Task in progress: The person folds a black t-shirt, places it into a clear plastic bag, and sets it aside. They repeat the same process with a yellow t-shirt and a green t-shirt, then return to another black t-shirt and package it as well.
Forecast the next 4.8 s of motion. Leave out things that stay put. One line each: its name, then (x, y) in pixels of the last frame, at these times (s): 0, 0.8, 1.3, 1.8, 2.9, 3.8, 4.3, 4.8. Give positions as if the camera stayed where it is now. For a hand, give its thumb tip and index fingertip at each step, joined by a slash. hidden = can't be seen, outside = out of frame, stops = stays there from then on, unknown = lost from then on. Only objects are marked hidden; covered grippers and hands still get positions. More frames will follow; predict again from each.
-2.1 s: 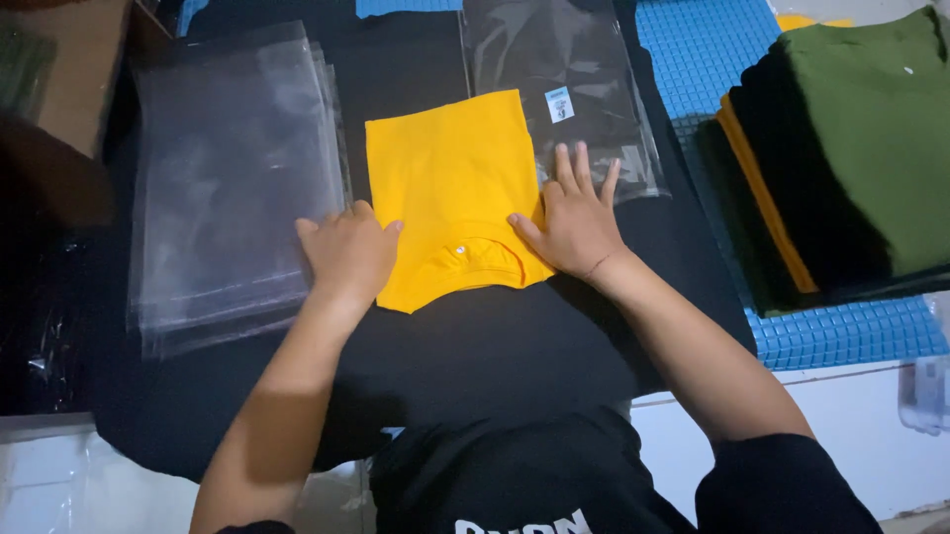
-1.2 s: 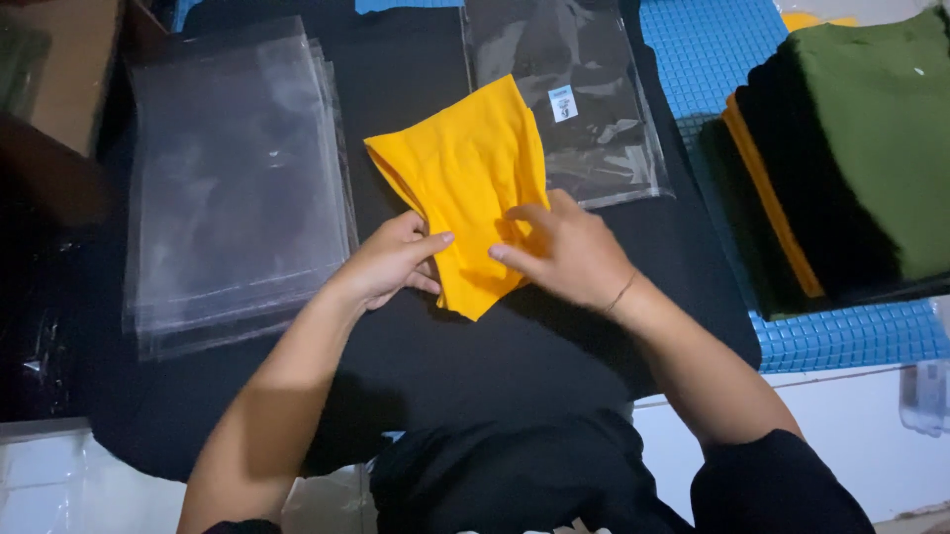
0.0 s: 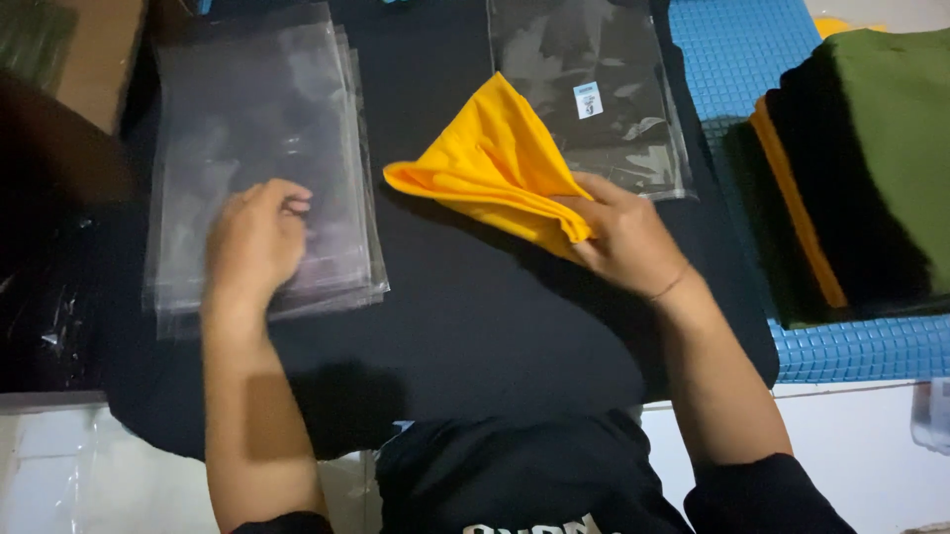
yellow t-shirt: (497, 171) (491, 179) (494, 179) (495, 175) (576, 346) (507, 203) (500, 185) (452, 142)
clear plastic bag: (260, 160) (251, 169) (261, 156) (294, 133) (389, 128) (466, 140) (481, 152) (461, 148)
left hand: (285, 214)/(305, 201) (286, 274)/(281, 256) (252, 204)/(248, 216) (355, 225)/(318, 142) (399, 179)/(402, 185) (500, 231)/(501, 224) (457, 282)/(476, 282) (465, 282)/(479, 283)
right hand: (560, 236)/(546, 201) (570, 254)/(551, 215) (568, 260)/(548, 216) (574, 256)/(549, 210) (740, 403)/(684, 371) (549, 292)/(545, 258) (538, 266)/(540, 237) (510, 217)/(499, 187)

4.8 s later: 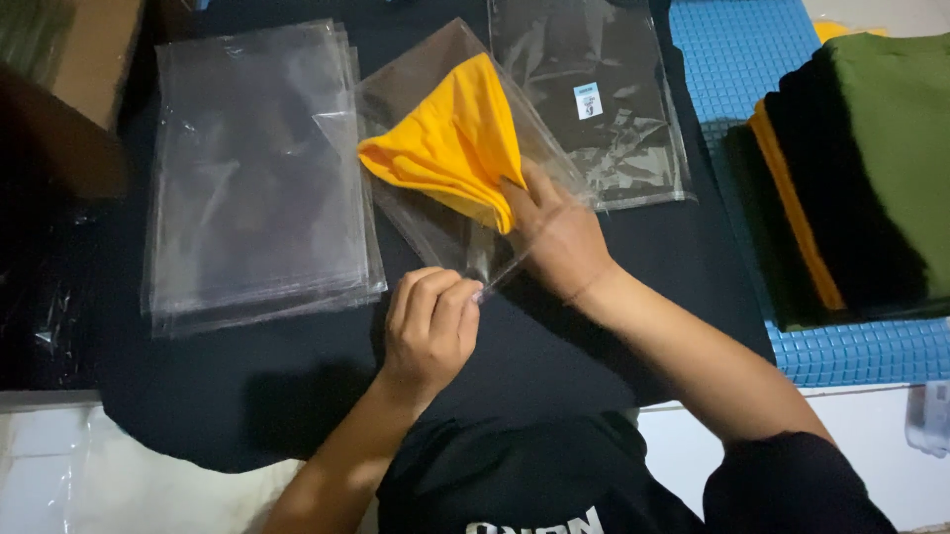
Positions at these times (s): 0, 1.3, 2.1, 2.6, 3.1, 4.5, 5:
yellow t-shirt: (453, 141) (471, 174) (446, 187) (446, 196) (434, 189) (421, 189) (425, 206)
clear plastic bag: (463, 148) (448, 168) (436, 180) (437, 182) (428, 178) (411, 175) (423, 185)
left hand: (465, 283)/(478, 284) (358, 188)/(350, 152) (363, 196)/(338, 161) (381, 202)/(359, 160) (371, 198)/(352, 151) (435, 311)/(458, 235) (394, 303)/(414, 230)
right hand: (510, 217)/(500, 187) (397, 227)/(371, 194) (407, 233)/(423, 159) (404, 228)/(426, 143) (409, 235)/(418, 166) (522, 286)/(475, 226) (489, 295)/(466, 248)

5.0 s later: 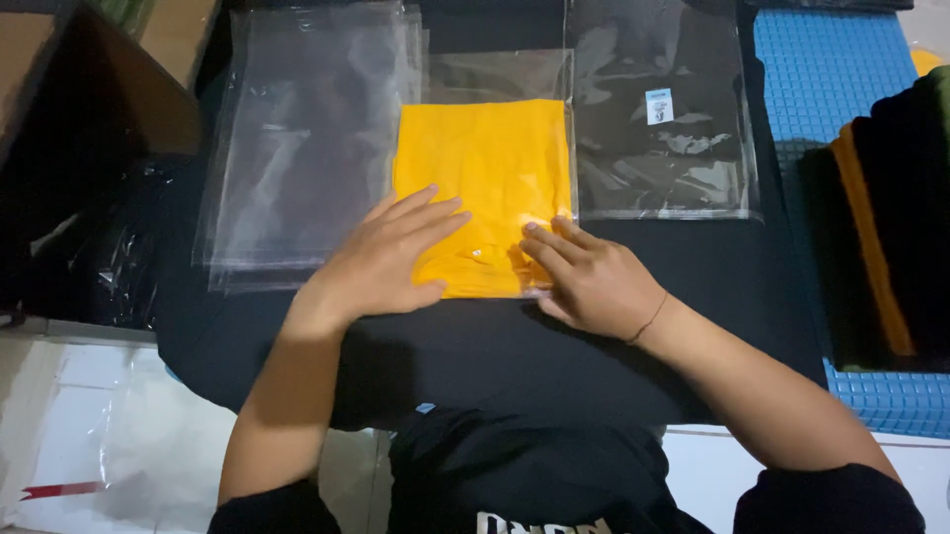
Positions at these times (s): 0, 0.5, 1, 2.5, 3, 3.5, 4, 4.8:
yellow t-shirt: (482, 196) (483, 199) (487, 193) (501, 145) (486, 142) (485, 151) (493, 143) (660, 58)
clear plastic bag: (484, 175) (486, 176) (485, 186) (492, 183) (480, 176) (480, 190) (492, 180) (657, 105)
left hand: (440, 288)/(469, 219) (482, 335)/(479, 335) (537, 346)/(519, 279) (549, 432)/(551, 355) (479, 116)/(465, 72) (426, 126)/(401, 129) (430, 121)/(421, 99) (584, 53)/(572, 18)
right hand: (534, 293)/(517, 243) (548, 289)/(552, 284) (539, 298)/(543, 298) (573, 271)/(563, 243) (505, 128)/(517, 75) (543, 132)/(574, 130) (558, 115)/(572, 127) (749, 46)/(757, 22)

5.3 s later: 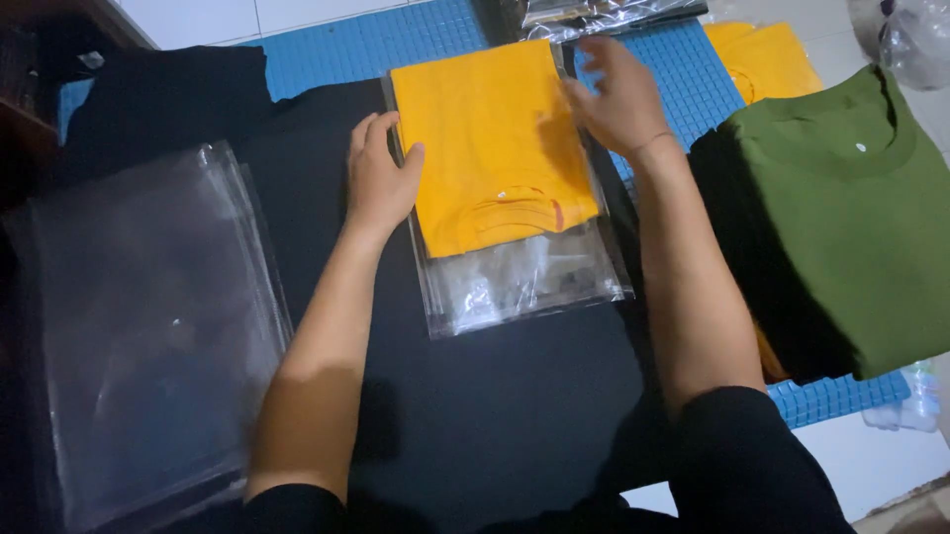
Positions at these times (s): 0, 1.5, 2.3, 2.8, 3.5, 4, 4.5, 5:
yellow t-shirt: (490, 145) (478, 161) (476, 154) (492, 158) stops
green t-shirt: (846, 220) (846, 220) (846, 220) (846, 220) (908, 242) (793, 315) (691, 304) (448, 373)
left hand: (415, 145)/(397, 116) (423, 162)/(406, 135) (429, 169)/(418, 134) (423, 159)/(409, 129) (657, 328)/(661, 293) (618, 393)/(714, 470) (656, 380)/(633, 327) (352, 387)/(345, 329)
right hand: (561, 82)/(579, 42) (433, 111)/(449, 64) (483, 113)/(500, 133) outside outside (681, 425)/(721, 402) (774, 255)/(805, 231) (544, 410)/(545, 374)

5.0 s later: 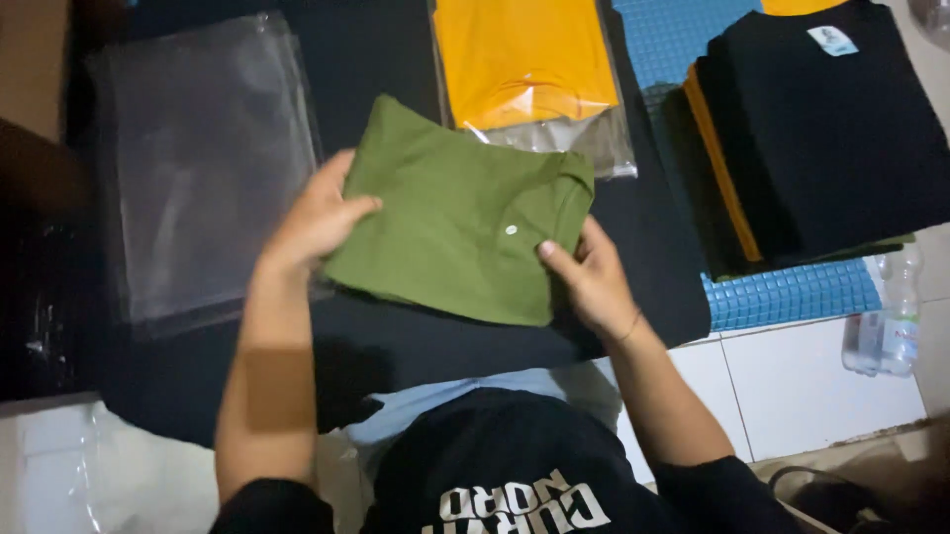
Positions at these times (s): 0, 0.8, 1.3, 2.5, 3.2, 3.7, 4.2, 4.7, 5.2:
green t-shirt: (463, 220) (426, 221) (431, 223) (428, 186) (434, 188) (456, 209) (470, 323) (460, 264) (448, 250)
clear plastic bag: (211, 171) (211, 171) (211, 171) (216, 179) (202, 192) (199, 203) (279, 163) (313, 162) (328, 170)
left hand: (381, 210)/(380, 161) (402, 299)/(370, 294) (403, 293)/(383, 288) (226, 312)/(224, 312) (215, 281)/(159, 278) (184, 289)/(147, 278) (275, 271)/(289, 267) (333, 265)/(339, 243) (378, 273)/(385, 255)
right hand: (542, 243)/(547, 216) (513, 210)/(526, 196) (517, 236)/(521, 209) (486, 263)/(470, 242) (489, 259)/(472, 241) (513, 275)/(504, 256) (569, 342)/(555, 332) (534, 310)/(520, 298) (501, 324)/(492, 306)

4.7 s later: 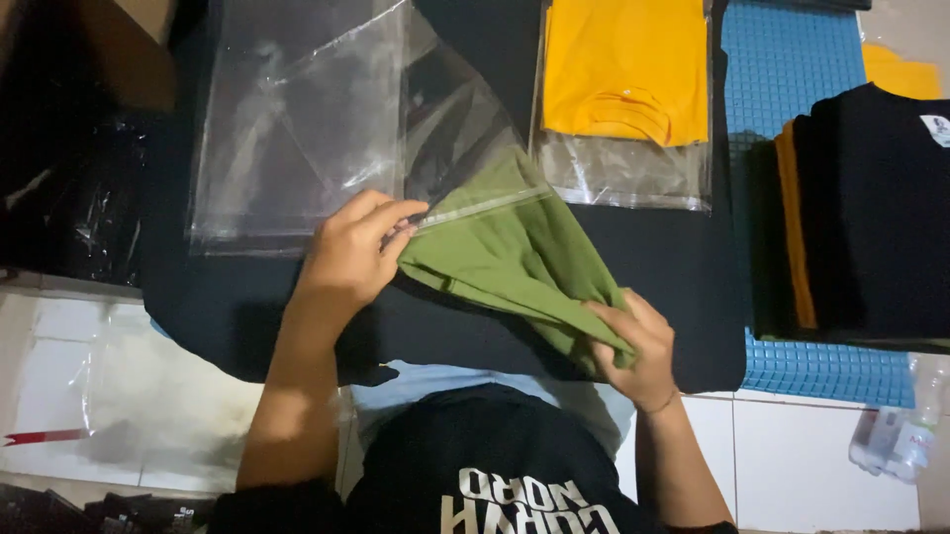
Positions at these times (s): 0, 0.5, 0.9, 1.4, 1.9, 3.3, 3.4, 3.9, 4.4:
green t-shirt: (520, 260) (513, 244) (494, 222) (482, 214) (507, 213) (472, 182) (472, 173) (469, 173) (476, 190)
clear plastic bag: (404, 126) (416, 138) (435, 158) (441, 169) (476, 198) (502, 254) (502, 241) (497, 219) (499, 218)
left hand: (411, 228)/(423, 209) (453, 247)/(465, 231) (507, 279)/(518, 254) (490, 290)/(502, 265) (380, 316)/(404, 276) (405, 279)/(478, 276) (370, 281)/(439, 264) (342, 267)/(347, 227) (352, 251)/(361, 225)
right hand: (593, 321)/(582, 306) (560, 326)/(552, 307) (549, 308)/(538, 291) (539, 307)/(529, 289) (559, 346)/(555, 292) (509, 266)/(509, 231) (513, 251)/(509, 221) (493, 249)/(488, 231) (517, 278)/(493, 249)

